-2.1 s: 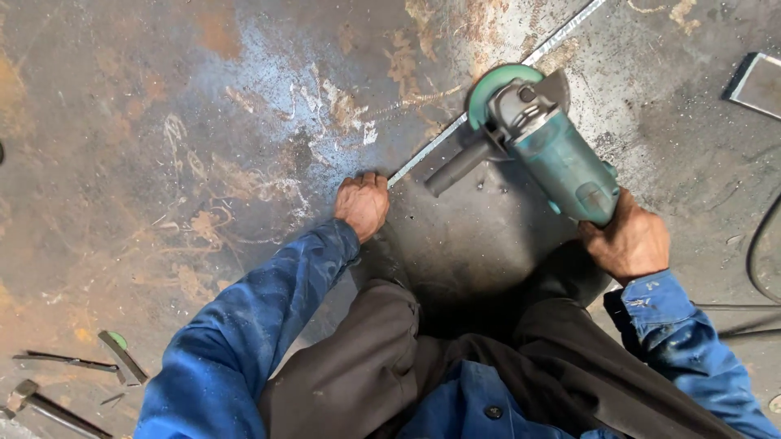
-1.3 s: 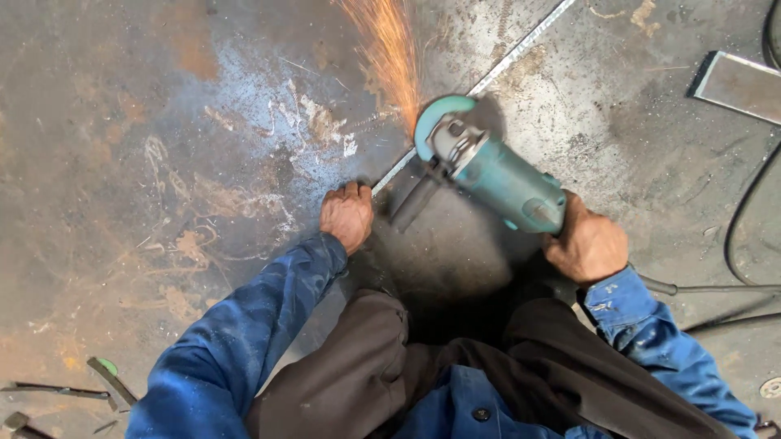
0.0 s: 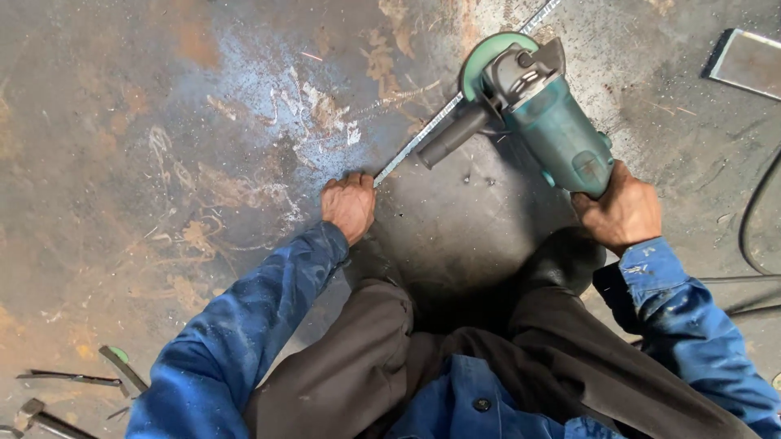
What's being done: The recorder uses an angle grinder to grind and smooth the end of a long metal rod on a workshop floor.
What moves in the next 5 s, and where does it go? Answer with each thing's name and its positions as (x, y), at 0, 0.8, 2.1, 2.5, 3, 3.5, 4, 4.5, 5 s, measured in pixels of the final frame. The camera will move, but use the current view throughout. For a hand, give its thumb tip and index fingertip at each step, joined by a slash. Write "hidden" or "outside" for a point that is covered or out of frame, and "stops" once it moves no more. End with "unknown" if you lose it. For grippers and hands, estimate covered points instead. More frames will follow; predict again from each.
teal angle grinder with side handle: (547, 122) (520, 142) (506, 141) (495, 157) (483, 166) (479, 170) (476, 175) (501, 149) (524, 106)
long thin metal rod: (454, 104) (435, 128) (481, 52) (466, 74) (459, 76) (454, 81) (452, 82) (462, 65) (490, 10)
right hand: (576, 199)/(603, 175) (563, 215)/(585, 181) (551, 212)/(576, 178) (550, 222)/(567, 185) (542, 225)/(557, 186) (543, 230)/(558, 187) (541, 233)/(553, 190) (555, 216)/(578, 183) (570, 176)/(588, 150)

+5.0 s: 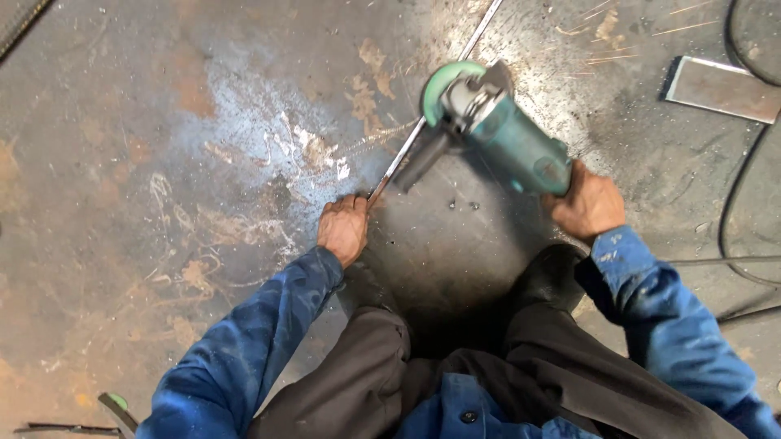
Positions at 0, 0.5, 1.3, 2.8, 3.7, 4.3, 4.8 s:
teal angle grinder with side handle: (503, 134) (554, 143) (496, 167) (490, 138) (536, 60) (511, 100) (487, 130)
long thin metal rod: (466, 52) (445, 79) (429, 83) (444, 64) (405, 132) (416, 109) (453, 50)
left hand: (362, 217)/(360, 210) (364, 207)/(358, 194) (368, 205)/(360, 192) (366, 210)/(357, 193) (365, 208)/(357, 193) (368, 203)/(358, 191) (368, 200)/(357, 190)
right hand: (549, 196)/(564, 172) (576, 216)/(592, 199) (548, 236)/(563, 197) (548, 200)/(562, 168) (575, 143)/(604, 124) (565, 162)/(586, 131) (550, 182)/(567, 150)

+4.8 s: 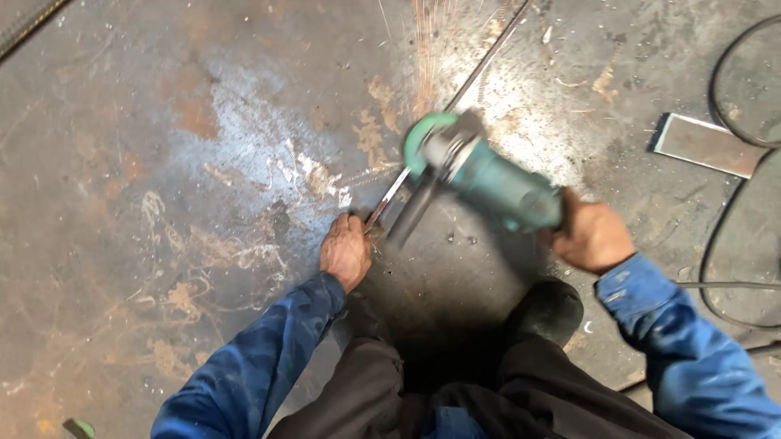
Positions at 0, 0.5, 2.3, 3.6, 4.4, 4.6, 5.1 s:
teal angle grinder with side handle: (486, 177) (543, 100) (590, 163) (576, 144) (578, 142) (581, 142) (586, 140)
long thin metal rod: (454, 102) (452, 104) hidden (450, 57) (441, 87) (437, 94) (424, 107)
right hand: (545, 229)/(561, 199) (588, 177)/(608, 148) (599, 231)/(621, 209) (587, 211)/(609, 195) (586, 212)/(610, 197) (588, 210)/(612, 199) (591, 209)/(617, 198)

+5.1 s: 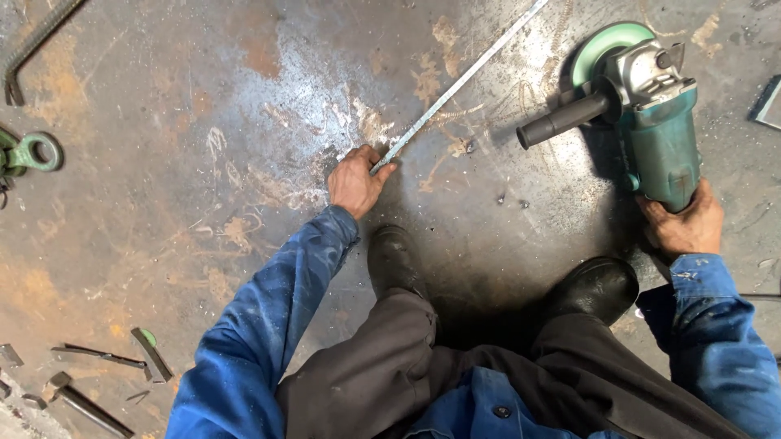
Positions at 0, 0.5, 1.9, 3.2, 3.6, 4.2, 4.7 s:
teal angle grinder with side handle: (652, 119) (648, 120) (648, 114) (661, 129) (649, 133) (661, 128) (628, 125)
long thin metal rod: (469, 73) (499, 44) (517, 23) hidden (470, 60) (480, 56) (507, 39)
right hand: (644, 198)/(677, 189) (646, 193)/(678, 178) (647, 190)/(677, 171) (662, 210)/(696, 186) (653, 211)/(680, 194) (660, 206)/(688, 185) (645, 203)/(679, 182)

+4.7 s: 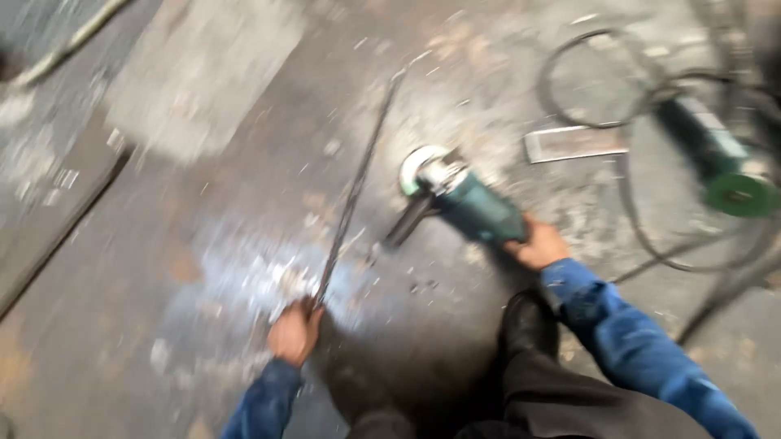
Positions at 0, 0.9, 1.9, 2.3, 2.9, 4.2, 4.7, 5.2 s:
teal angle grinder with side handle: (464, 201) (477, 200) (502, 186) (503, 183) (512, 189) (469, 199) (460, 230) (458, 242)
long thin metal rod: (359, 185) (358, 212) (229, 252) (229, 254) (303, 332) (341, 316) (329, 338) (329, 338)
left hand: (320, 312)/(309, 306) (329, 310)/(330, 310) (294, 336)/(307, 336) (297, 324)/(313, 318) (358, 325)/(360, 323) (336, 326)/(326, 318) (303, 377)/(295, 369) (407, 297)/(372, 275)
right hand: (507, 245)/(520, 221) (506, 250)/(518, 230) (537, 243)/(542, 223) (562, 227)/(545, 217) (555, 239)/(549, 227) (500, 246)/(512, 226) (490, 276)/(504, 248) (506, 262)/(501, 223)

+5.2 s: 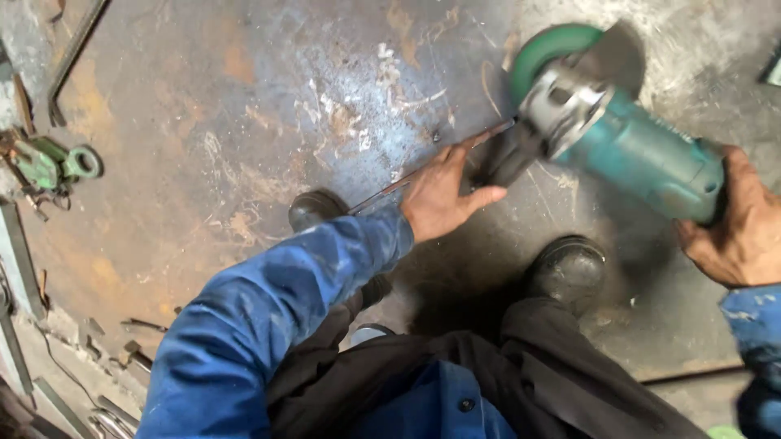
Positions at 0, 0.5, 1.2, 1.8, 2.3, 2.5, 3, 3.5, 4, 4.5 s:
teal angle grinder with side handle: (616, 140) (579, 154) (550, 173) (526, 180) (541, 185) (546, 182) (530, 187) (519, 197) (503, 195) (498, 197)
left hand: (501, 195)/(466, 142) (498, 196)/(479, 185) (482, 210)/(465, 197) (465, 218)/(453, 205) (476, 216)/(464, 202) (477, 218)/(463, 203) (462, 225)/(450, 212) (456, 235)/(445, 221) (447, 238)/(439, 227) (445, 237)/(435, 224)
right hand: (675, 201)/(718, 138) (640, 232)/(668, 165) (616, 236)/(635, 177) (598, 246)/(620, 187) (604, 245)/(627, 191) (601, 247)/(624, 192) (584, 251)/(600, 196) (580, 260)/(599, 203) (572, 252)/(588, 193) (567, 249)/(583, 194)

